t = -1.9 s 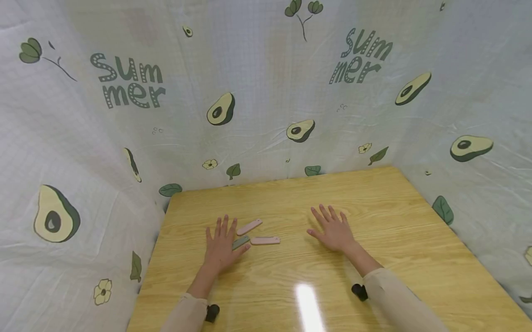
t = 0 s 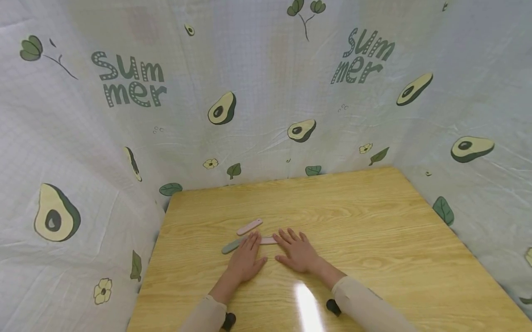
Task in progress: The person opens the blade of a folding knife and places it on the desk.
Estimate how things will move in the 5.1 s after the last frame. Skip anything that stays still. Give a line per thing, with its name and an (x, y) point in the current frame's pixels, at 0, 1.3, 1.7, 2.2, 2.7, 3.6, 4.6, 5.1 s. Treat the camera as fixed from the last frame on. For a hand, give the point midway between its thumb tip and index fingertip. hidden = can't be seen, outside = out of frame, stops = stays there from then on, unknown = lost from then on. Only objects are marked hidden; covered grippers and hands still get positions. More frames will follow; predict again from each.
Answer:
pink folding knife: (267, 241) (274, 247) (274, 248) (274, 245) (275, 246) (276, 244) (281, 253) (281, 251)
left hand: (264, 250) (266, 251) (266, 252) (266, 249) (268, 251) (268, 247) (274, 255) (272, 254)

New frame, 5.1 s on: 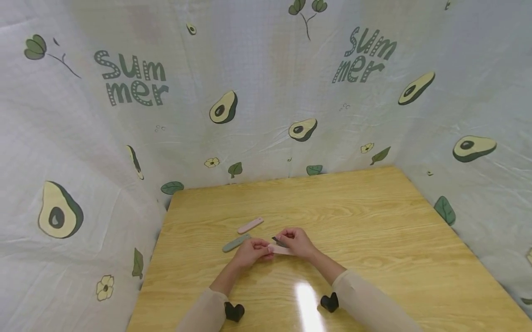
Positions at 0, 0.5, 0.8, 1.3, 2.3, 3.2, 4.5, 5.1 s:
pink folding knife: (282, 250) (283, 257) (282, 254) (274, 247) (271, 232) stops
left hand: (273, 252) (272, 255) (271, 253) (260, 248) (255, 238) (261, 231) (231, 236) (231, 243)
right hand: (278, 242) (280, 246) (283, 239) (295, 231) (306, 226) stops

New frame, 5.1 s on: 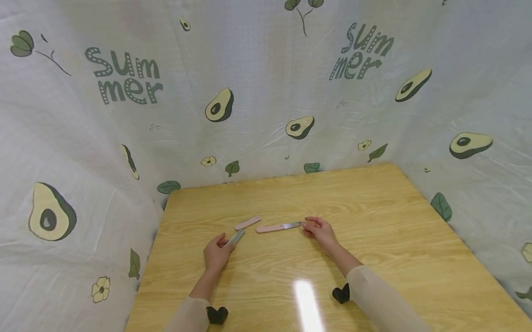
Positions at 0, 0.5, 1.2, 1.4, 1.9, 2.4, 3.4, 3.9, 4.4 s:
green folding knife: (235, 240) (243, 242) (263, 241) (267, 240) (269, 242) (272, 246) (279, 248) (282, 250) (282, 250)
left hand: (229, 242) (239, 244) (258, 243) (257, 242) (261, 244) (268, 246) (270, 249) stops
right hand: (307, 224) (287, 236) (273, 241) (277, 240) (279, 240) (277, 246) (277, 244) (274, 245) (282, 233)

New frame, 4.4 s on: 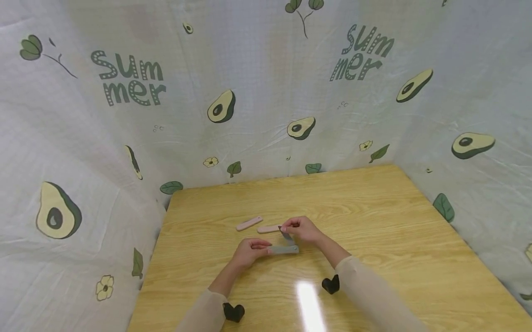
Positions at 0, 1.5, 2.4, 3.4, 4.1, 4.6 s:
green folding knife: (283, 250) (273, 229) (274, 236) (276, 234) (272, 235) (272, 235)
left hand: (273, 251) (256, 232) (258, 237) (257, 237) (238, 227) (234, 226)
right hand: (283, 233) (304, 225) (310, 233) (312, 230) (286, 215) (265, 217)

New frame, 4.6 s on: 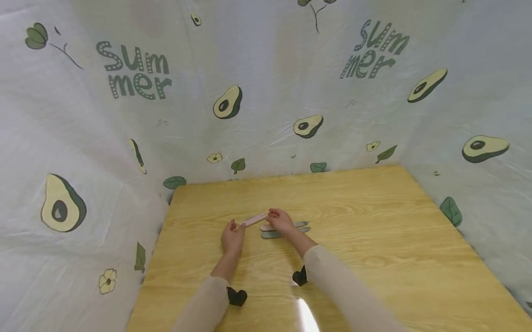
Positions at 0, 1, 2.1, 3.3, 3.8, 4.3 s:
pink folding knife: (254, 219) (259, 220) (277, 231) (290, 242) (292, 246) (281, 238)
left hand: (238, 224) (245, 223) (270, 233) (281, 243) (281, 247) (268, 241)
right hand: (268, 215) (274, 214) (284, 230) (284, 236) (286, 233) (303, 219)

